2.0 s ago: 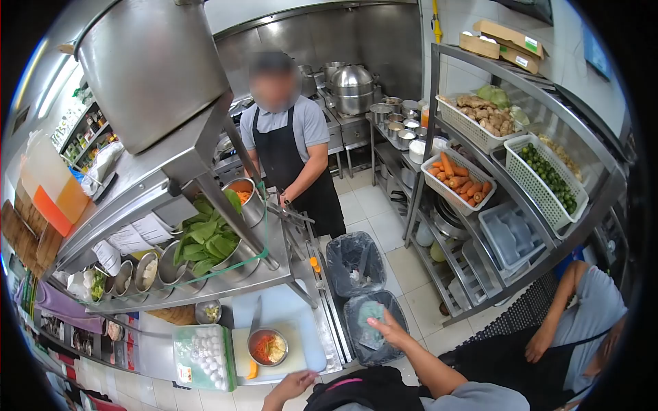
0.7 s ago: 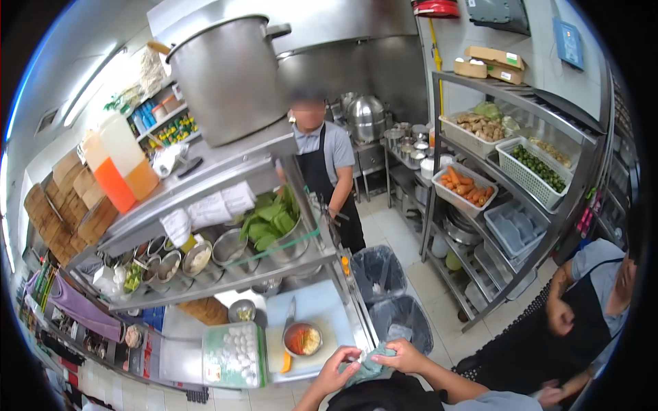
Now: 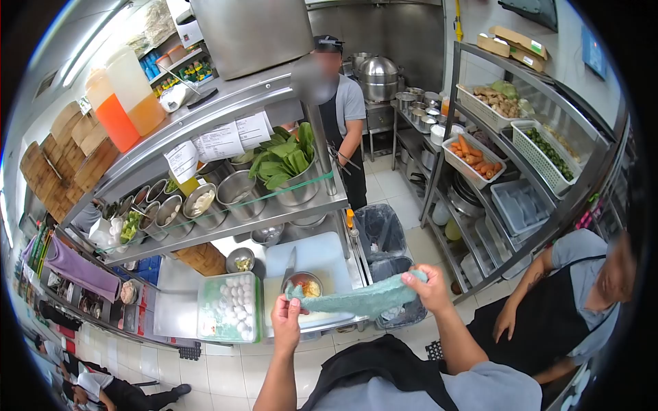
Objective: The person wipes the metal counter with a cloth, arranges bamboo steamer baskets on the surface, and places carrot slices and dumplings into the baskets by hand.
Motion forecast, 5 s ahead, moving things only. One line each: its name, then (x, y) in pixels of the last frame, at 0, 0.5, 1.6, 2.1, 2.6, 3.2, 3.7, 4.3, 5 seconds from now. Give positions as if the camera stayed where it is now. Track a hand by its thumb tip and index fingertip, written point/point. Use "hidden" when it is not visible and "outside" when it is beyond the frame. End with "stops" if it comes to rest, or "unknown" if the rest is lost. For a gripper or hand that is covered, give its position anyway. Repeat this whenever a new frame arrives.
green cloth: (360, 299) (369, 312) (227, 333) (201, 324) (147, 320) (157, 275) (166, 271) (149, 319) (161, 278)
left hand: (295, 300)/(298, 298) (335, 315)/(332, 302) (200, 322)/(199, 322) (197, 334)/(195, 327) (144, 314)/(142, 308) (169, 264)/(165, 261) (183, 268)/(182, 261) (161, 318)/(153, 312) (176, 276)/(170, 268)
right hand: (403, 277)/(413, 287) (396, 299)/(387, 286) (293, 328)/(300, 314) (200, 330)/(198, 329) (212, 310)/(211, 305) (254, 351)/(264, 355) (270, 371)/(278, 375) (288, 373)/(293, 374) (288, 388)/(293, 391)

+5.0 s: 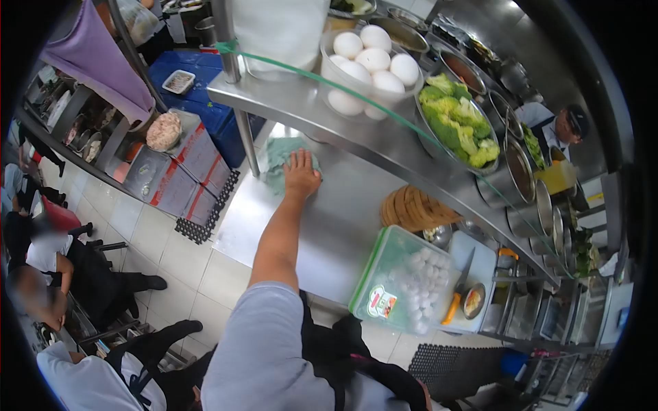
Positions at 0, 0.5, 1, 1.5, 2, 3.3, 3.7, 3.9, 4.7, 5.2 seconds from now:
green cloth: (287, 163) (254, 248) (261, 204) (313, 236) hidden (309, 246) stops
small metal bowl of carrot slices: (473, 301) (473, 301) (473, 301) (473, 301) (473, 301) (476, 306) (459, 314) (427, 294) (364, 191) (354, 180)
left hand: (314, 174)/(305, 154) (276, 266)/(271, 245) (295, 215)/(284, 195) (342, 256)/(339, 232) unknown
right hand: (411, 380)/(407, 381) (409, 362)/(406, 361) (395, 372)/(393, 372) (399, 364)/(397, 362) (397, 366)/(395, 365) (477, 318)/(476, 314) (462, 323)/(462, 321) (459, 323)/(457, 319) (453, 315)/(451, 312) (471, 245)/(463, 240)

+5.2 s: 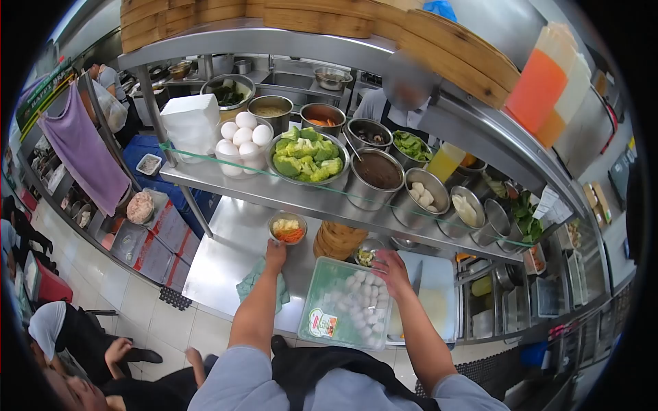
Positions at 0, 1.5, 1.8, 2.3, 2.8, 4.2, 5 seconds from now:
small metal bowl of carrot slices: (288, 228) (279, 213) stops
short stack of bamboo steamers: (338, 240) (339, 241) (337, 242) (337, 244) (337, 244) (288, 231) (226, 212)
left hand: (281, 241)/(270, 237) (324, 219)/(325, 216) (315, 224)/(319, 221) (314, 228)/(320, 226) (312, 225)/(318, 226) (262, 223)/(269, 217) (206, 214)/(218, 208)
right hand: (386, 253)/(380, 251) (363, 228)/(353, 231) (362, 229)/(351, 232) (361, 229)/(350, 234) (363, 228)/(352, 235) (314, 219)/(306, 225) (255, 202)/(249, 207)

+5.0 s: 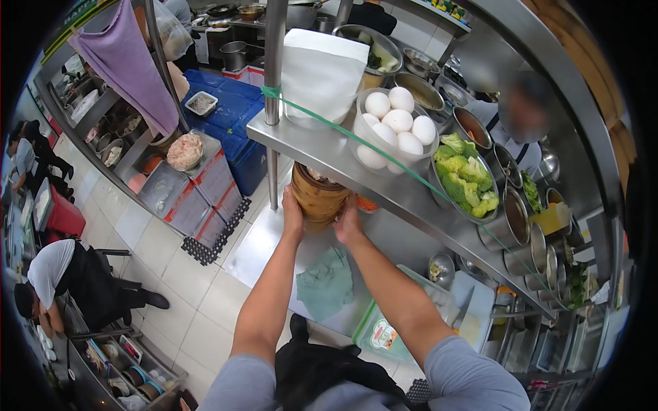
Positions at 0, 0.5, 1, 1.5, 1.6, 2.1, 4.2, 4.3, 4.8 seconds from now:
green cloth: (325, 284) (325, 284) (346, 278) stops
left hand: (286, 189)/(299, 182) (295, 223)/(287, 208) (342, 307)/(348, 287) (353, 296)/(360, 275) (367, 290)/(379, 267) unknown
right hand: (353, 191)/(337, 190) (350, 207)/(346, 204) (414, 314)/(409, 309) (436, 338)/(431, 334) (436, 344)/(431, 339) (421, 352)/(417, 344) (529, 368)/(493, 150) (486, 363)/(458, 230) (426, 385)/(403, 356)

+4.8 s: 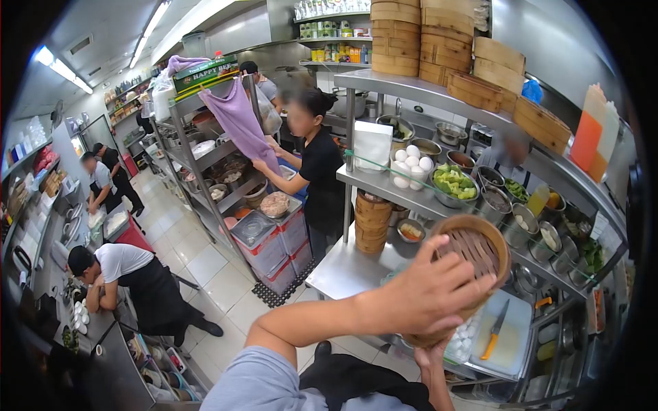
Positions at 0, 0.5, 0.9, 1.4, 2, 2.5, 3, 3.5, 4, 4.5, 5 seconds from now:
orange-handled knife: (495, 331) (495, 331) (495, 331) (495, 331) (517, 343) (549, 352) (549, 336) stops
tall stack of bamboo steamers: (458, 277) (513, 341) (541, 364) (568, 373) hidden hidden (589, 364) (587, 335) (574, 332) (532, 370) (537, 383)
bamboo steamer basket: hidden hidden hidden hidden hidden hidden hidden hidden hidden (557, 325) (526, 306)
bamboo steamer basket: hidden hidden hidden hidden hidden hidden hidden hidden hidden (556, 314) (534, 307)
left hand: (461, 322)/(493, 276) (421, 287)/(425, 267) (405, 319)/(408, 312) (490, 355)/(493, 350) (510, 359)/(515, 344) (549, 363)/(545, 354) (559, 339)/(555, 328) unknown
right hand: (458, 331)/(437, 311) (486, 382)/(478, 363) (509, 399)/(507, 381) (541, 399)/(537, 382) (557, 408)/(555, 394) (571, 393)/(570, 382) unknown

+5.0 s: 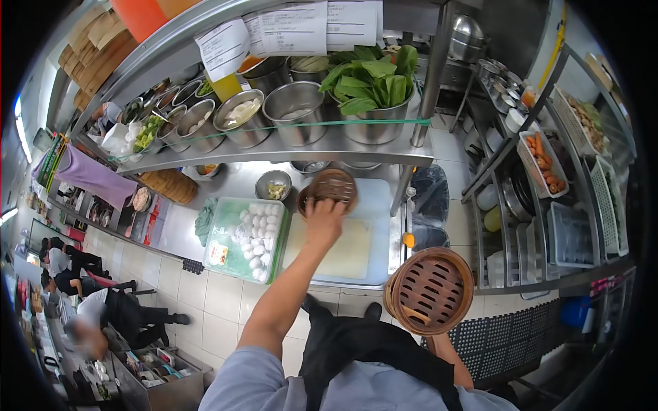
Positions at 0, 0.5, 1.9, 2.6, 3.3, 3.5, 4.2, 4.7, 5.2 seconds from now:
tall stack of bamboo steamers: (429, 291) (404, 286) (397, 292) (403, 293) (383, 294) (390, 286) (387, 293) (396, 285) (397, 277)
bamboo steamer basket: (333, 191) (366, 198) stops
bamboo steamer basket: hidden hidden hidden hidden hidden (365, 283) (324, 273) (336, 271) (336, 269)
bamboo steamer basket: hidden hidden hidden hidden hidden (331, 290) (311, 267) (325, 264) (346, 283)
left hand: (344, 217)/(342, 208) (386, 253)/(394, 237) (382, 258)/(378, 242) (350, 239)/(339, 240) (348, 282)/(354, 280) (319, 280)/(327, 277) (294, 265)/(290, 273) (305, 257)/(300, 264) (332, 269)/(326, 267)
right hand: (435, 290)/(414, 281) (438, 286)/(409, 276) (432, 285)/(403, 278) (437, 289)/(414, 282) (398, 283)/(388, 283) (396, 277)/(388, 278) (395, 283)/(388, 282) (407, 274)/(400, 267) (412, 267)/(402, 262)

